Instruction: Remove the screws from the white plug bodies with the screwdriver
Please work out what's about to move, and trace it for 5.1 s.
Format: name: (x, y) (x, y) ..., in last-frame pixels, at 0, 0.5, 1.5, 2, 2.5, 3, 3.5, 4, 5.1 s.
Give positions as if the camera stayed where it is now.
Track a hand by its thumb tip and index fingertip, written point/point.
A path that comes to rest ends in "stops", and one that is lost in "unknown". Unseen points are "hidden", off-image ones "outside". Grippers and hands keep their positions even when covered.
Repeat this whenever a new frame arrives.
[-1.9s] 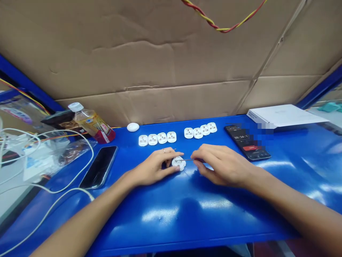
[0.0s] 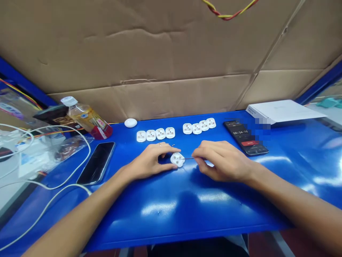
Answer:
right hand: (199, 158)/(194, 161) (197, 161)/(193, 163) (193, 162)/(204, 164) (196, 159)/(189, 157) (193, 159)/(189, 151) (195, 155)/(190, 150) (198, 159)/(189, 156) (193, 158)/(191, 154) (194, 157)/(191, 153)

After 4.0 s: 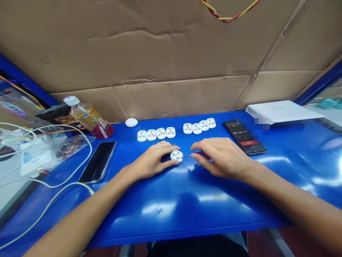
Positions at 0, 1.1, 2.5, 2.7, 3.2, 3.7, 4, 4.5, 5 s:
red-handled screwdriver: (195, 156) (196, 156) (194, 147) (195, 148) (198, 148) (192, 154) hidden hidden hidden
white plug body: (177, 156) (177, 157) (177, 157) (177, 157) (178, 157) (180, 156) (176, 152) (181, 147) (179, 133)
left hand: (179, 163)/(182, 151) (179, 163)/(182, 152) (171, 147)/(176, 143) (171, 149)/(177, 142) (177, 157)/(171, 155) (175, 151)/(178, 150) (167, 136)/(167, 147) (165, 134)/(166, 144) (167, 136)/(168, 145)
right hand: (194, 156)/(192, 152) (195, 156)/(191, 152) (199, 151)/(192, 150) (199, 151)/(192, 150) (199, 151)/(195, 151) (185, 165)/(180, 149) (187, 149)/(181, 138) (187, 151)/(179, 143) (181, 134)/(183, 130)

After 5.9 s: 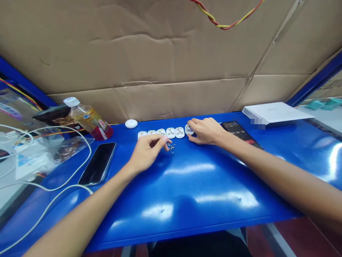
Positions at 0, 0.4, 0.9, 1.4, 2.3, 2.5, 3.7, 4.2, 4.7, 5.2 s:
red-handled screwdriver: hidden (214, 149) (208, 155) (197, 157) (196, 157) (197, 153) (198, 155) stops
white plug body: (189, 130) (188, 157) (179, 169) (178, 169) (179, 164) stops
left hand: (169, 137)/(171, 146) (173, 141)/(174, 144) (177, 181)/(182, 161) (180, 178)/(182, 166) (184, 171)/(186, 163) stops
right hand: (189, 134)/(192, 128) (190, 164)/(186, 150) (196, 151)/(200, 153) (187, 159)/(191, 160) (193, 160)/(201, 163) (194, 159)/(193, 153) (196, 159)/(193, 153) (195, 156)/(193, 151) (200, 158)/(193, 154) (198, 159)/(193, 154)

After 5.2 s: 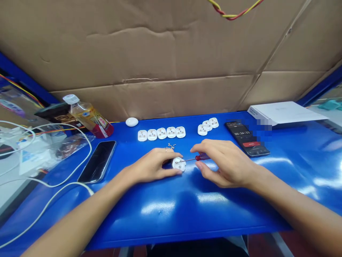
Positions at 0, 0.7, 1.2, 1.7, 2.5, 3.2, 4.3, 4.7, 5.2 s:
left hand: (182, 174)/(184, 162) (181, 174)/(184, 160) (182, 173)/(185, 162) (182, 173)/(185, 163) (175, 153)/(180, 147) (177, 154)/(180, 153) (180, 176)/(185, 155) (181, 173)/(185, 158) (180, 172)/(185, 157)
right hand: (197, 162)/(193, 156) (197, 160)/(193, 153) (200, 163)/(190, 162) (202, 166)/(191, 164) (202, 166)/(191, 162) (204, 157)/(195, 155) (205, 164)/(194, 160) stops

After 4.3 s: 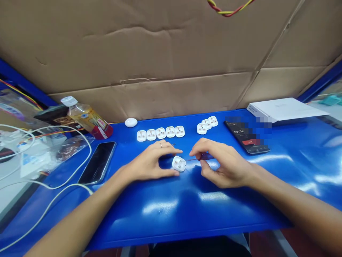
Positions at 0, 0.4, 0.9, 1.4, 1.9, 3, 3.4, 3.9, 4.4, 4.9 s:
red-handled screwdriver: (201, 158) (200, 157) (200, 157) (198, 154) (199, 155) (198, 153) stops
left hand: (179, 176)/(184, 155) (180, 173)/(184, 158) (179, 171)/(184, 157) (179, 169)/(185, 155) (179, 167)/(185, 154) stops
right hand: (203, 163)/(192, 159) (204, 161)/(192, 158) (203, 162)/(191, 158) (194, 152)/(190, 144) (197, 154)/(194, 154) (196, 155)/(196, 154) (196, 156)/(194, 153) (199, 154)/(192, 153) (198, 155)/(191, 148) (194, 155)/(194, 152)

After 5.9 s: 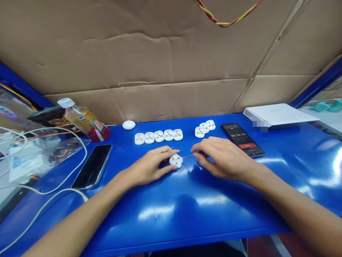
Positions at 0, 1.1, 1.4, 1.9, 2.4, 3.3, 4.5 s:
red-handled screwdriver: (195, 154) (196, 153) (197, 153) (196, 156) (192, 147) (195, 154) (193, 161)
left hand: (177, 167)/(184, 153) (177, 168)/(184, 154) (177, 169)/(184, 154) (177, 170)/(183, 156) (171, 151)/(173, 147) (168, 149)/(169, 147) (178, 171)/(178, 158)
right hand: (196, 156)/(194, 154) (198, 156)/(192, 153) (201, 156)/(193, 154) (200, 158)/(192, 155) (194, 151)/(189, 148) (197, 156)/(193, 156) (191, 160)/(193, 161)

